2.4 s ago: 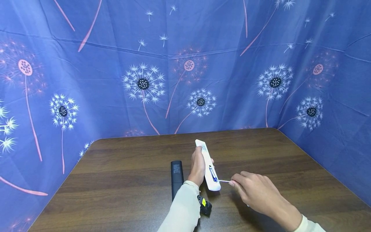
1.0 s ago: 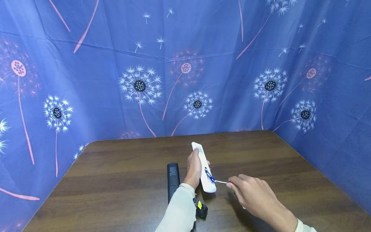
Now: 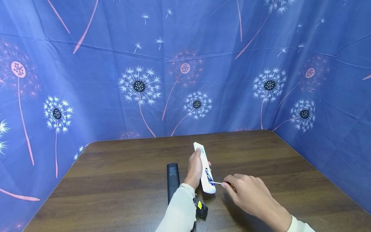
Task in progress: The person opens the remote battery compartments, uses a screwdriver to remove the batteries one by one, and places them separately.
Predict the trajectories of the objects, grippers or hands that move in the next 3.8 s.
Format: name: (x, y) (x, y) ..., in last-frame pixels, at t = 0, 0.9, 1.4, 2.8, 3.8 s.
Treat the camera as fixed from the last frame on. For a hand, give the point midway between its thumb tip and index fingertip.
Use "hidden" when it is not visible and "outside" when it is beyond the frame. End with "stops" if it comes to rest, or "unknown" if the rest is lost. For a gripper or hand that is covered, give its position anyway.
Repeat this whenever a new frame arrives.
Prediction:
yellow-handled screwdriver: (230, 185) (232, 187) (232, 183) (225, 174) (223, 173)
blue battery: (210, 179) (224, 189) stops
right hand: (228, 187) (231, 188) (231, 184) (224, 176) (222, 174)

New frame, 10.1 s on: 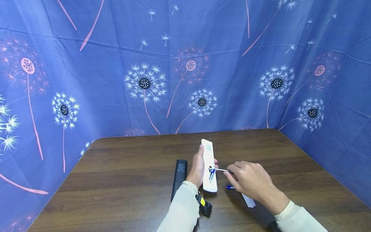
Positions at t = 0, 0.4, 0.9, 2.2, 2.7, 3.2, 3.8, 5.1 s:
yellow-handled screwdriver: (231, 171) (233, 173) (234, 173) (236, 176) (237, 178) (237, 178) (239, 183) (241, 179)
blue battery: (212, 175) (213, 175) (214, 176) (215, 178) (215, 179) (215, 179) (217, 182) (224, 187)
right hand: (232, 173) (234, 174) (235, 175) (237, 180) (238, 181) (237, 182) (238, 187) (239, 182)

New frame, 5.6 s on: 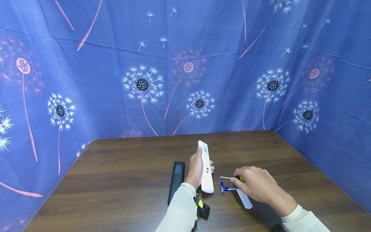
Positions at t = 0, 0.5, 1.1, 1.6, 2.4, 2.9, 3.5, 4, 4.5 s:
yellow-handled screwdriver: (239, 179) (241, 175) (242, 173) (245, 172) (250, 171) (252, 171) (258, 180) (258, 186) (257, 186)
right hand: (237, 181) (238, 178) (239, 175) (243, 175) (250, 175) (253, 176) (257, 179) (259, 183) (260, 183)

